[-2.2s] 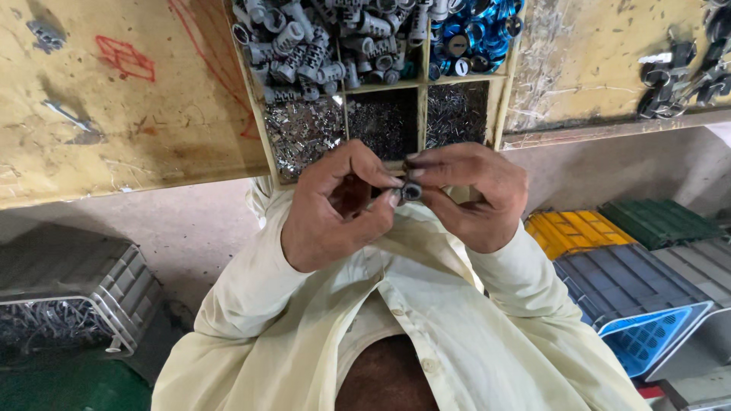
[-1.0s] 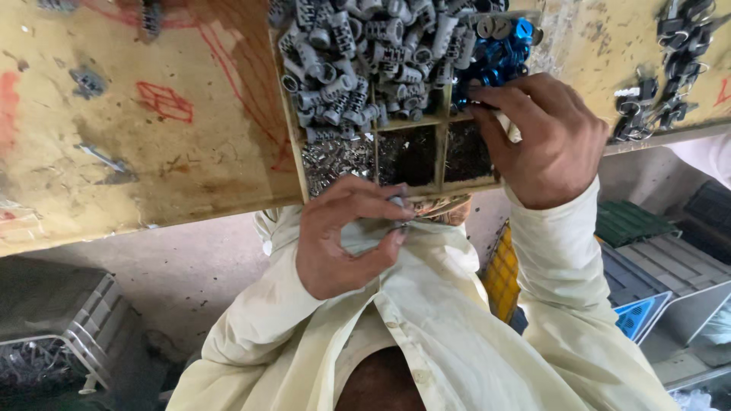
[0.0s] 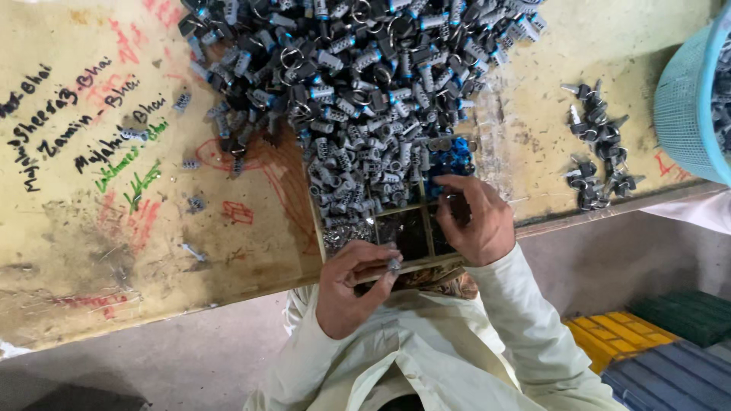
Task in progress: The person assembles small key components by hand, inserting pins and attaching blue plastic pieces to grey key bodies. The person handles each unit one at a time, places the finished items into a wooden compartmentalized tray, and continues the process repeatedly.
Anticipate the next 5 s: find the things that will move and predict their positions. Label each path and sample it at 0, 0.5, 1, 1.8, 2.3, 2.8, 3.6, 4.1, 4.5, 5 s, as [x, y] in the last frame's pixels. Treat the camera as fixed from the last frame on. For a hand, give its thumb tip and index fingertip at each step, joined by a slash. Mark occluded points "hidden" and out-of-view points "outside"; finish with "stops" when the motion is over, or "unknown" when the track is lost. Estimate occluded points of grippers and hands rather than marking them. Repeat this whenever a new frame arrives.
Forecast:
grey lock cylinder: [394, 263] [406, 270] [405, 273] [414, 289] [409, 291] [415, 289] [398, 345] [402, 309] [401, 296] [484, 194]
blue lock cap: [425, 227] [413, 264] [417, 270] [424, 287] [417, 292] [423, 290] [405, 342] [410, 307] [411, 294] [483, 202]
black-headed keys on a ring: hidden hidden hidden hidden [529, 172] [487, 266] [421, 323] [425, 289] [419, 283] [480, 212]
left hand: [390, 276]/[392, 254] [404, 284]/[412, 262] [403, 285]/[403, 261] [405, 308]/[407, 286] [412, 297]/[413, 275] [417, 292]/[423, 274] [395, 337]/[402, 329] [396, 297]/[406, 292] [396, 292]/[393, 268] [356, 274]/[350, 266]
right hand: [444, 201]/[445, 182] [430, 271]/[426, 252] [426, 274]/[431, 262] [519, 218]/[520, 203] [526, 188]/[538, 184] [490, 262]/[497, 250] [423, 331]/[421, 319] [426, 292]/[422, 279] [433, 275]/[431, 261] [434, 236]/[430, 231]

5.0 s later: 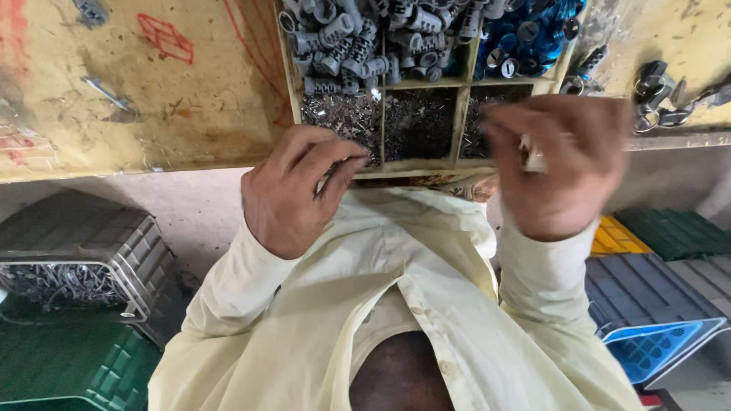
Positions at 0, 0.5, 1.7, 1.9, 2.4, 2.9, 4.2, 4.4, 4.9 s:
tiny metal lock shutter: hidden [387, 208] [416, 190] [417, 195] [418, 187] [429, 198] [435, 171] [433, 172] [398, 181]
left hand: [356, 161]/[349, 149] [369, 197]/[369, 181] [399, 198]/[408, 181] [403, 201]/[411, 183] [403, 198]/[410, 179] [413, 212]/[419, 195] [421, 176]/[431, 163] [422, 179]/[429, 162] [390, 200]/[392, 177]
right hand: [497, 121]/[495, 113] [432, 152]/[436, 142] [432, 198]/[433, 185] [432, 203]/[434, 190] [431, 196]/[438, 180] [502, 136]/[512, 131] [445, 183]/[464, 181] [441, 183]/[461, 181] [423, 194]/[415, 185]

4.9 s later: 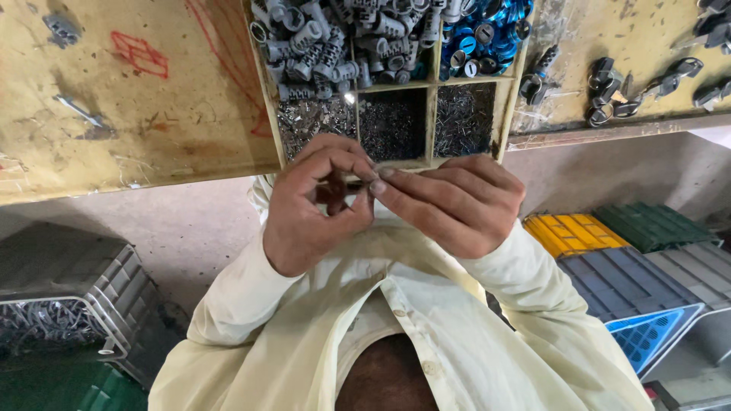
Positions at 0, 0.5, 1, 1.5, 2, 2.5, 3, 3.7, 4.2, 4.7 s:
grey lock cylinder: hidden hidden [378, 61] [395, 195] [404, 164] [390, 175] [433, 186] [422, 187] [398, 161] [411, 217]
blue lock cap: hidden hidden hidden hidden hidden hidden [490, 64] [442, 164] [412, 172] [420, 222]
tiny metal lock shutter: [372, 183] [351, 179] [363, 177] [384, 194] hidden hidden hidden hidden hidden hidden
left hand: [367, 201]/[367, 180] [339, 186]/[343, 175] [356, 188]/[353, 171] [373, 209]/[362, 193] [392, 192]/[386, 168] [388, 200]/[394, 177] [417, 210]/[434, 179] [411, 203]/[424, 173] [395, 188]/[405, 154] [414, 234]/[420, 207]
right hand: [398, 193]/[387, 184] [394, 77]/[390, 63] [398, 58]/[393, 50] [408, 191]/[407, 175] [411, 174]/[418, 154] [470, 100]/[481, 86] [502, 74]/[510, 60] [456, 148]/[476, 141] [427, 177]/[441, 164] [434, 223]/[435, 199]

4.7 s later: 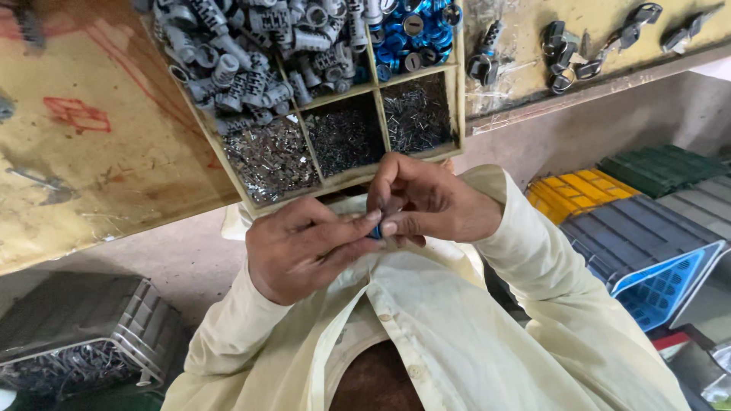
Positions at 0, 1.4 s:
grey lock cylinder: [492, 33] [354, 151]
blue lock cap: [489, 49] [363, 161]
black-headed keys on a ring: [483, 69] [377, 182]
grey lock cylinder: [365, 227] [339, 211]
blue lock cap: [376, 231] [351, 208]
left hand: [373, 243]/[369, 217] [337, 220]/[346, 200]
right hand: [390, 229]/[387, 204] [368, 218]/[389, 201]

